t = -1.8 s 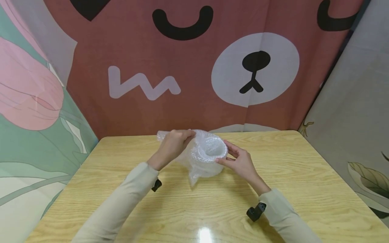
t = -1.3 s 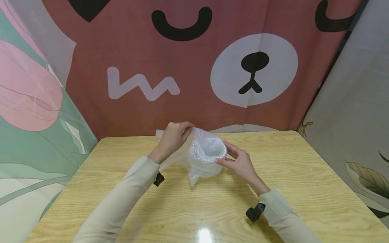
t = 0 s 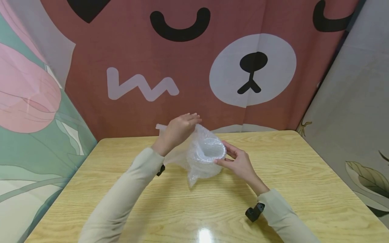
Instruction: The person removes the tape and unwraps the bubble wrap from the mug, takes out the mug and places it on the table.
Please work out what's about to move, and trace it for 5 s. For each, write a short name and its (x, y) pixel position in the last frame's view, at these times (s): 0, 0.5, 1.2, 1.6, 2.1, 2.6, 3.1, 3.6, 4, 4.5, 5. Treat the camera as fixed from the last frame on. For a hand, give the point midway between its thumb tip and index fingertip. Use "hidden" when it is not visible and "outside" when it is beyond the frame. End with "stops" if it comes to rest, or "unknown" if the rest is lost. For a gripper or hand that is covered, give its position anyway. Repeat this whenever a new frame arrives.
left hand: (200, 124) (202, 131) (208, 124) (210, 121) (186, 127) (182, 138) (185, 136) (187, 135) (192, 134) (205, 146) (192, 141)

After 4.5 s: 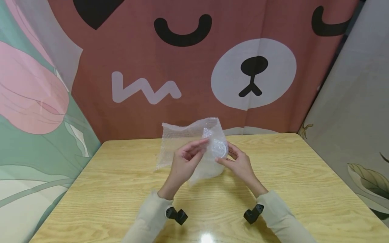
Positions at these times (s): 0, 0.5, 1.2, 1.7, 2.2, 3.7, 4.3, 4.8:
left hand: (207, 146) (194, 142) (197, 151) (197, 156) (196, 158) (202, 154) stops
right hand: (223, 150) (223, 150) (223, 151) (226, 146) (217, 131) (216, 133) (230, 131) (232, 138)

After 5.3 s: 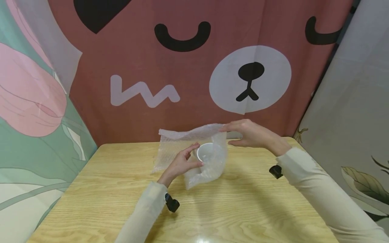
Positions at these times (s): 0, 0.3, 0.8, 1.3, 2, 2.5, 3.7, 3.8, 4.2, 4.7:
clear bubble wrap sheet: (202, 153) (202, 153) (202, 153) (203, 154) (205, 153) (207, 153) (218, 153) (219, 153) (221, 154) (224, 154)
right hand: (226, 138) (223, 137) (216, 141) (210, 153) (232, 155) (240, 158) (255, 161) (257, 161) (260, 166) (265, 164)

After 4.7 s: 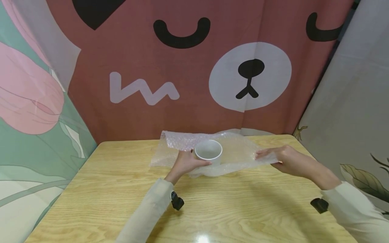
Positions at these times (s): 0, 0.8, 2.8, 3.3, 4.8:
clear bubble wrap sheet: (224, 153) (225, 153) (226, 165) (225, 166) (222, 164)
right hand: (264, 162) (258, 157) (265, 174) (264, 174) (257, 182)

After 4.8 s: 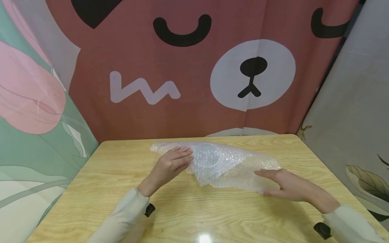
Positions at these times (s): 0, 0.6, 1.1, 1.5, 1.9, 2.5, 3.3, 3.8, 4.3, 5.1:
clear bubble wrap sheet: (224, 165) (227, 164) (227, 162) (225, 157) (223, 153) (223, 151) (223, 153) (223, 155) (224, 159) (224, 159)
left hand: (193, 161) (193, 140) (192, 124) (189, 120) (188, 125) (189, 140) (188, 147) (187, 150) (186, 152) (186, 155)
right hand: (259, 183) (250, 193) (246, 167) (236, 145) (236, 137) (238, 140) unknown

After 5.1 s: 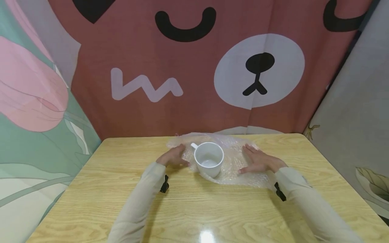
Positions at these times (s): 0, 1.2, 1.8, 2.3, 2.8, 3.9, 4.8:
white mug: (209, 159) (209, 159) (209, 160) (209, 160) (208, 161) (211, 161) (199, 155)
left hand: (189, 154) (197, 140) (199, 146) (198, 149) (197, 152) (195, 151) (181, 150)
right hand: (243, 159) (243, 158) (241, 171) (239, 174) (237, 175) (237, 179) (237, 180)

